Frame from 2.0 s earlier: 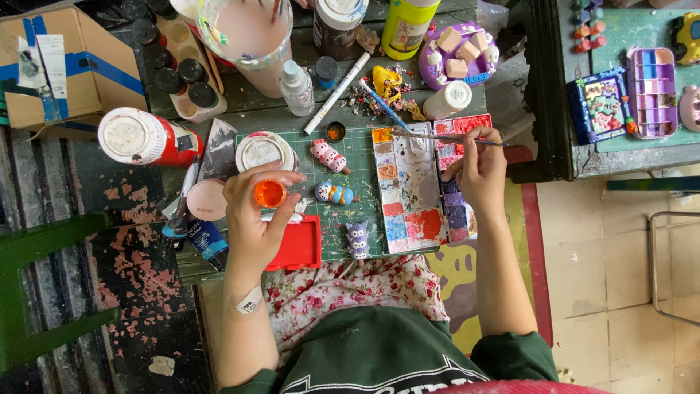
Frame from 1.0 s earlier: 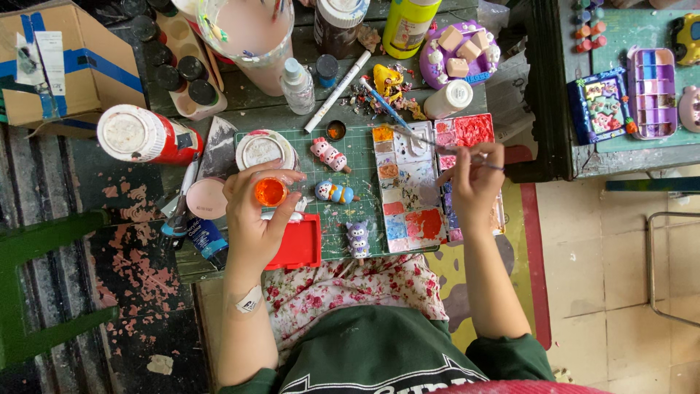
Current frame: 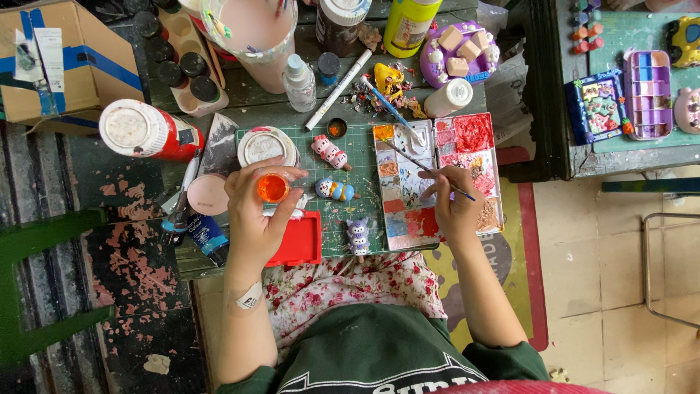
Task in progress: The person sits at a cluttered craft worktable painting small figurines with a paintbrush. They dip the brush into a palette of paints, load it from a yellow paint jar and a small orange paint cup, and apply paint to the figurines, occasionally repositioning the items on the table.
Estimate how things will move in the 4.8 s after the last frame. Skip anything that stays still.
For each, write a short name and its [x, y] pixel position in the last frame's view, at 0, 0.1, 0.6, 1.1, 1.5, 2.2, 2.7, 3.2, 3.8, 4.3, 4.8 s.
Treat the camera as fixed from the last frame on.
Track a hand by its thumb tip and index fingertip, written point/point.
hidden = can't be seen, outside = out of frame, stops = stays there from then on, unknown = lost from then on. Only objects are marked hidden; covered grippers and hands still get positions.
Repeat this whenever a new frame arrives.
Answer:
thin paintbrush with dark blue handle: [429, 171] [429, 171] [434, 169] [418, 181] [483, 197] [360, 77] [418, 164] [402, 212] [453, 196] [444, 197] [426, 197]
small orange paint jar: [272, 187] [272, 187] [271, 188] [271, 190] [273, 187] [275, 184] [357, 205] [349, 246] [377, 230] [373, 241] [388, 237]
small black jar cap: [337, 128] [337, 128] [337, 128] [337, 128] [337, 128] [330, 131] [374, 214] [370, 250] [390, 228] [388, 244] [401, 237]
right hand: [443, 174]/[441, 172] [444, 175]/[441, 173] [455, 179]/[451, 175] [429, 191]/[425, 185] [470, 190]/[460, 183] [343, 141]/[342, 124] [369, 224]/[410, 217] [372, 258]/[397, 245] [384, 241]/[419, 230] [388, 261]/[425, 245] [389, 247]/[410, 223]

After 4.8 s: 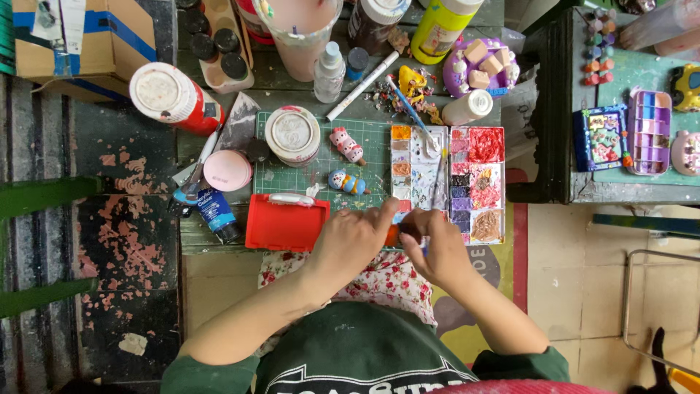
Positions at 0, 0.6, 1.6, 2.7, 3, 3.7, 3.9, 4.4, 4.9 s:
thin paintbrush with dark blue handle: [434, 199] [408, 240] outside [528, 115] [426, 154] [370, 206] [383, 188] [421, 159] [514, 175]
small orange paint jar: [392, 234] [373, 231] hidden [216, 84] stops
small black jar cap: [407, 234] [383, 229] hidden [211, 75] stops
neon yellow paint jar: [441, 27] [441, 27] [435, 12] [392, 169] [340, 223] [308, 300] [317, 280] [312, 258] [345, 225]
white jar lid with yellow inside: [464, 2] [464, 2] outside [431, 158] [369, 215] [353, 278] [363, 258] [352, 210] [365, 163]
left hand: [373, 226]/[383, 198] [358, 231]/[365, 198] [220, 59]/[183, 33] [344, 215]/[323, 135] [362, 246]/[347, 189] [288, 296]/[353, 309] [299, 267]/[359, 274] [287, 232]/[351, 261] [333, 213]/[356, 223]
right hand: [393, 243]/[417, 223] [379, 233]/[396, 223] outside [397, 173]/[472, 141] [344, 239]/[386, 190] [367, 313]/[380, 259] [382, 280]/[388, 248] [369, 220]/[373, 224] [352, 224]/[391, 195]

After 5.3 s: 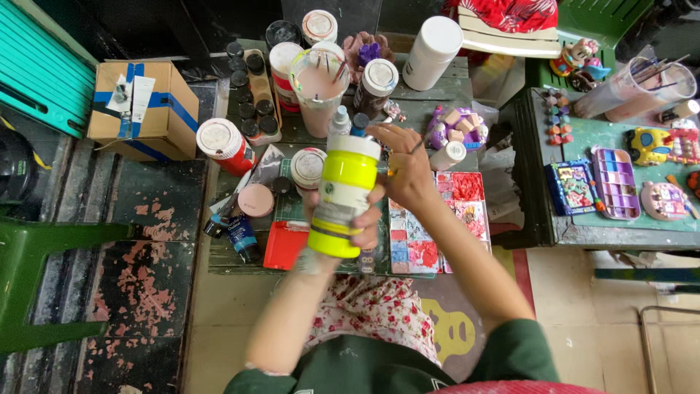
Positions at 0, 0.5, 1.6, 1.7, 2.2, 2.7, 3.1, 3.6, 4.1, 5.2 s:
thin paintbrush with dark blue handle: [413, 151] [420, 172] [415, 106] [427, 107] [521, 214] [456, 237] [441, 272] [362, 280] [385, 261] [442, 180]
neon yellow paint jar: [343, 200] [363, 232] [293, 233] [290, 229] [293, 218] [321, 225] [324, 228] [326, 232] [323, 231] [322, 226]
white jar lid with yellow inside: [355, 147] [393, 223] [373, 144] stops
left hand: [329, 202]/[368, 199] [363, 259]/[361, 202] [302, 228]/[284, 201] [298, 225]/[280, 198] [298, 215]/[283, 186] [319, 225]/[310, 192] [324, 225]/[315, 195] [326, 226]/[318, 198] [322, 222]/[316, 197] [325, 229]/[312, 196]
right hand: [367, 169]/[391, 149] [389, 239]/[405, 211] [361, 151]/[377, 111] [378, 144]/[391, 114] [547, 232]/[521, 213] [502, 239]/[487, 235] [473, 276]/[465, 274] [352, 284]/[355, 271] [386, 259]/[388, 253] [466, 176]/[460, 177]

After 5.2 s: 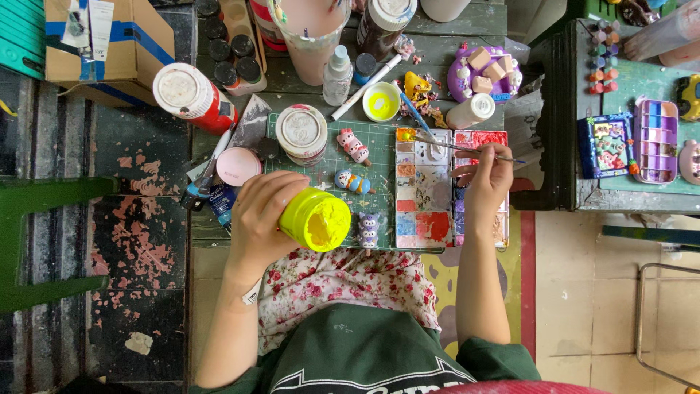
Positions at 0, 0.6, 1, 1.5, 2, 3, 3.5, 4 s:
neon yellow paint jar: [315, 219] [318, 216] [320, 217] [317, 216] [310, 194] [300, 173] stops
left hand: [319, 219]/[301, 184] [321, 221]/[306, 181] [322, 222]/[308, 181] [318, 220]/[307, 179] [319, 204]/[297, 165] [315, 196]/[294, 139] [312, 197]/[294, 139] [310, 198]/[293, 139]
right hand: [492, 146]/[483, 147] [469, 164]/[465, 158] [471, 157]/[464, 154] [469, 156]/[460, 154] [469, 157]/[458, 154] [468, 150]/[458, 148] [481, 143]/[472, 143] [484, 137]/[475, 138]

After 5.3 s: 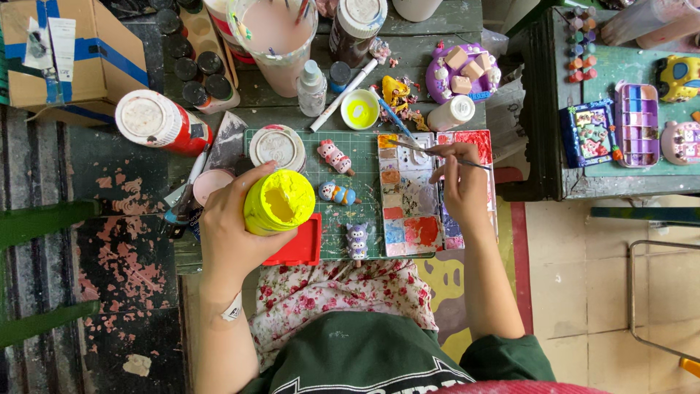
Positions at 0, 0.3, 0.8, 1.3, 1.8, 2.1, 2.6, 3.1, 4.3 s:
thin paintbrush with dark blue handle: [437, 154] [440, 156] [444, 155] [443, 138] [447, 138] [447, 136] [447, 140] [445, 144] [456, 149]
right hand: [453, 155]/[448, 152] [454, 155]/[447, 153] [456, 152]/[449, 151] [458, 131]/[453, 132] [467, 127]/[459, 132] [468, 122]/[458, 127] [465, 129]/[457, 132] [462, 143]/[458, 141] [476, 149]/[473, 147]

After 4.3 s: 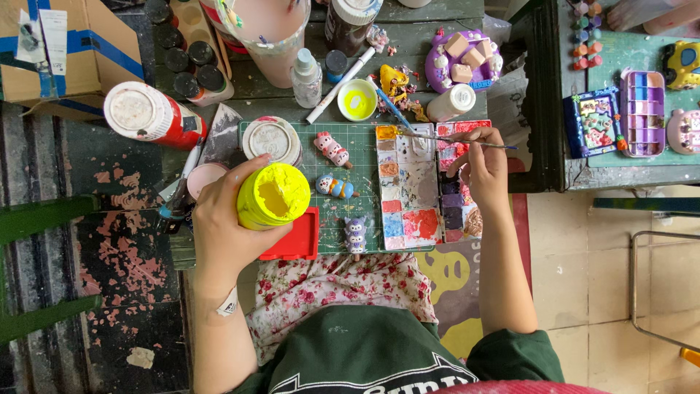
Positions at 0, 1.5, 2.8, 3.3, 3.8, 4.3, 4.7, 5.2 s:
thin paintbrush with dark blue handle: [454, 140] [450, 139] [435, 168] [419, 181] [415, 185] [418, 184] [414, 186] [453, 180]
right hand: [474, 140]/[471, 138] [476, 132]/[470, 135] [440, 173]/[440, 165] [424, 184]/[427, 187] [422, 193]/[423, 193] [423, 193]/[425, 193] [421, 201]/[422, 198] [482, 186]/[479, 186]

